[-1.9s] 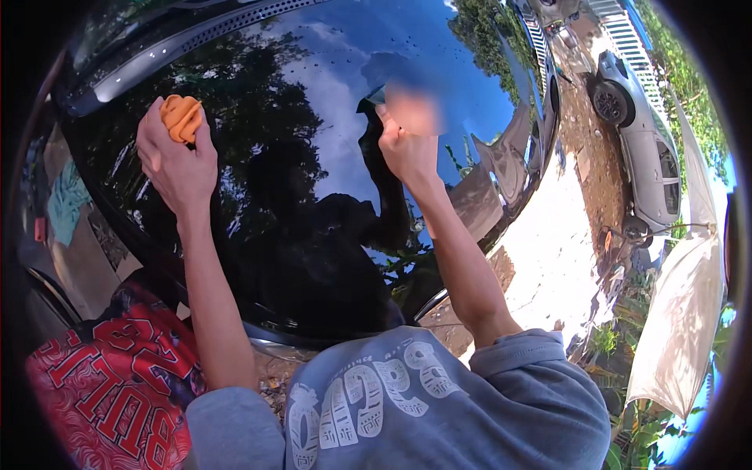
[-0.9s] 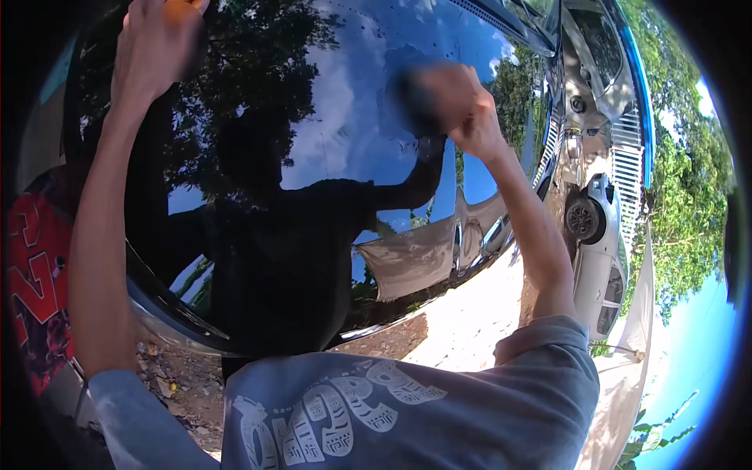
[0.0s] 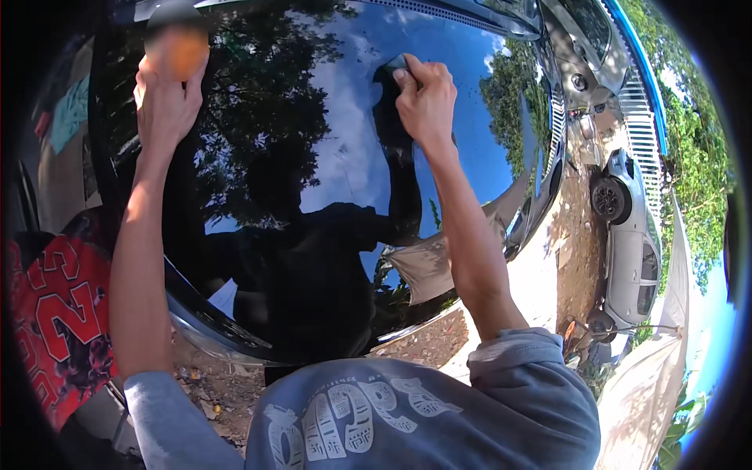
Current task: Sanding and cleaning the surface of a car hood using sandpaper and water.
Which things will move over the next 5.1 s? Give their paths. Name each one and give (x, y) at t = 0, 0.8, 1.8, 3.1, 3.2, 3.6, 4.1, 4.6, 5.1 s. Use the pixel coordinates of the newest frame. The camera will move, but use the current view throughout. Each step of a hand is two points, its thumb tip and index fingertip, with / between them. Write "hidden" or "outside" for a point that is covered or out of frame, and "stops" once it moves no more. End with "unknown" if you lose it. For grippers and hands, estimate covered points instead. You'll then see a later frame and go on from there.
orange cloth: (182, 53) (195, 53) (397, 61) hidden hidden hidden hidden hidden hidden
dark gray sandpaper block: (399, 67) (387, 119) (535, 280) (372, 131) (371, 162) (381, 146) (359, 165) (365, 138) (370, 156)
left hand: (203, 57)/(180, 29) (209, 57)/(183, 29) (392, 81)/(417, 45) (182, 66)/(173, 35) (184, 65)/(173, 34) (182, 68)/(171, 33) (181, 68)/(169, 34) (185, 68)/(173, 35) (187, 74)/(174, 37)
right hand: (399, 77)/(401, 63) (395, 115)/(400, 102) (527, 287)/(533, 276) (365, 147)/(378, 127) (364, 146)/(379, 127) (376, 150)/(385, 131) (358, 154)/(361, 130) (373, 163)/(376, 141) (376, 157)/(375, 133)

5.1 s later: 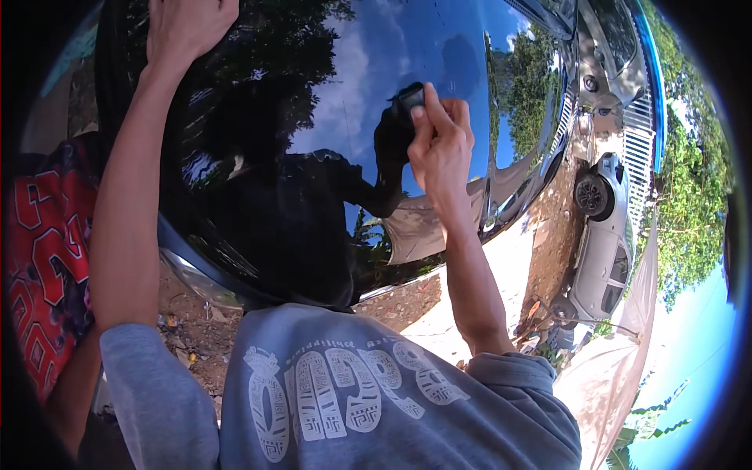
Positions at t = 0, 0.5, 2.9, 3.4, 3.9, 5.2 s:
orange cloth: hidden (390, 96) hidden hidden (127, 69) (275, 93)
dark gray sandpaper block: (416, 102) (518, 188) (398, 116) (396, 113) (410, 102) (512, 144)
left hand: outside (378, 111)/(392, 71) unknown
right hand: (422, 104)/(425, 82) (530, 182)/(524, 166) (401, 109)/(414, 95) (404, 109)/(413, 92) (398, 113)/(408, 95) (504, 146)/(511, 135)

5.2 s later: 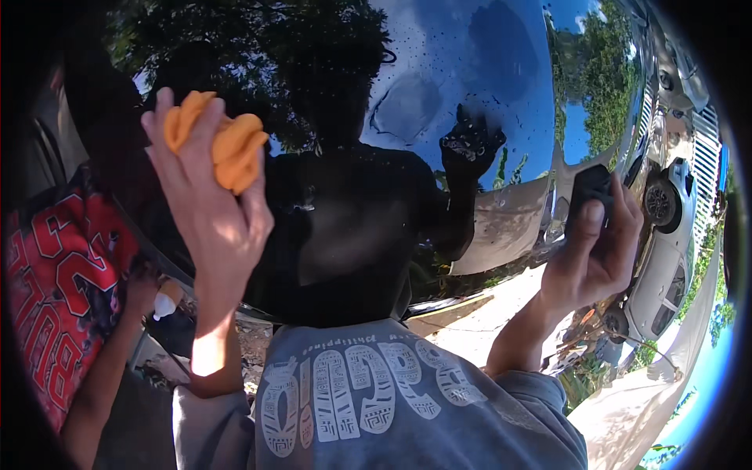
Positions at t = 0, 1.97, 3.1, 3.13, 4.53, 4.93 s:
orange cloth: (217, 141) outside stops
dark gray sandpaper block: (591, 194) (404, 321) (424, 67) (429, 53) (402, 55) (412, 59)
left hand: (245, 128)/(218, 81) (338, 321)/(324, 286) (127, 90)/(97, 69) (128, 91)/(98, 70) (119, 88)/(90, 68) (126, 90)/(94, 69)
right hand: (579, 198)/(591, 175) (418, 314)/(405, 304) (414, 79)/(445, 66) (417, 73)/(450, 61) (415, 67)/(400, 35) (420, 70)/(421, 41)

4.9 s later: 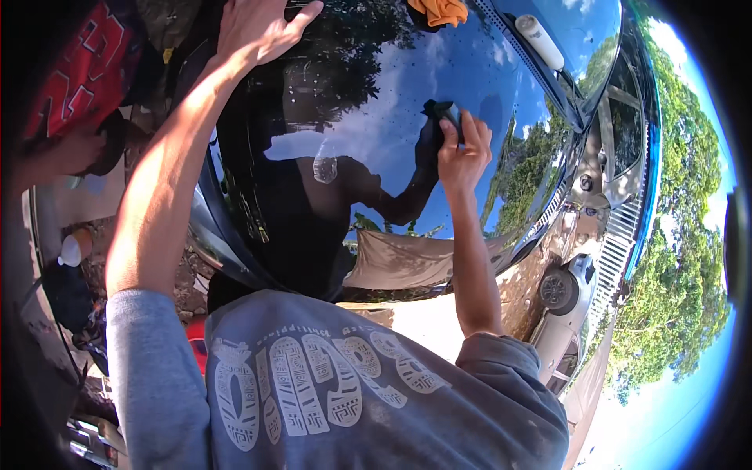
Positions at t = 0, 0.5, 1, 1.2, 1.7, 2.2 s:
dark gray sandpaper block: (450, 117) (460, 110) (445, 116) (439, 146) (453, 147) (432, 94)
right hand: (451, 124)/(459, 112) (450, 119)/(464, 118) (439, 122)/(452, 119) (444, 142)/(456, 132) (448, 140)/(450, 123) (436, 106)/(439, 86)

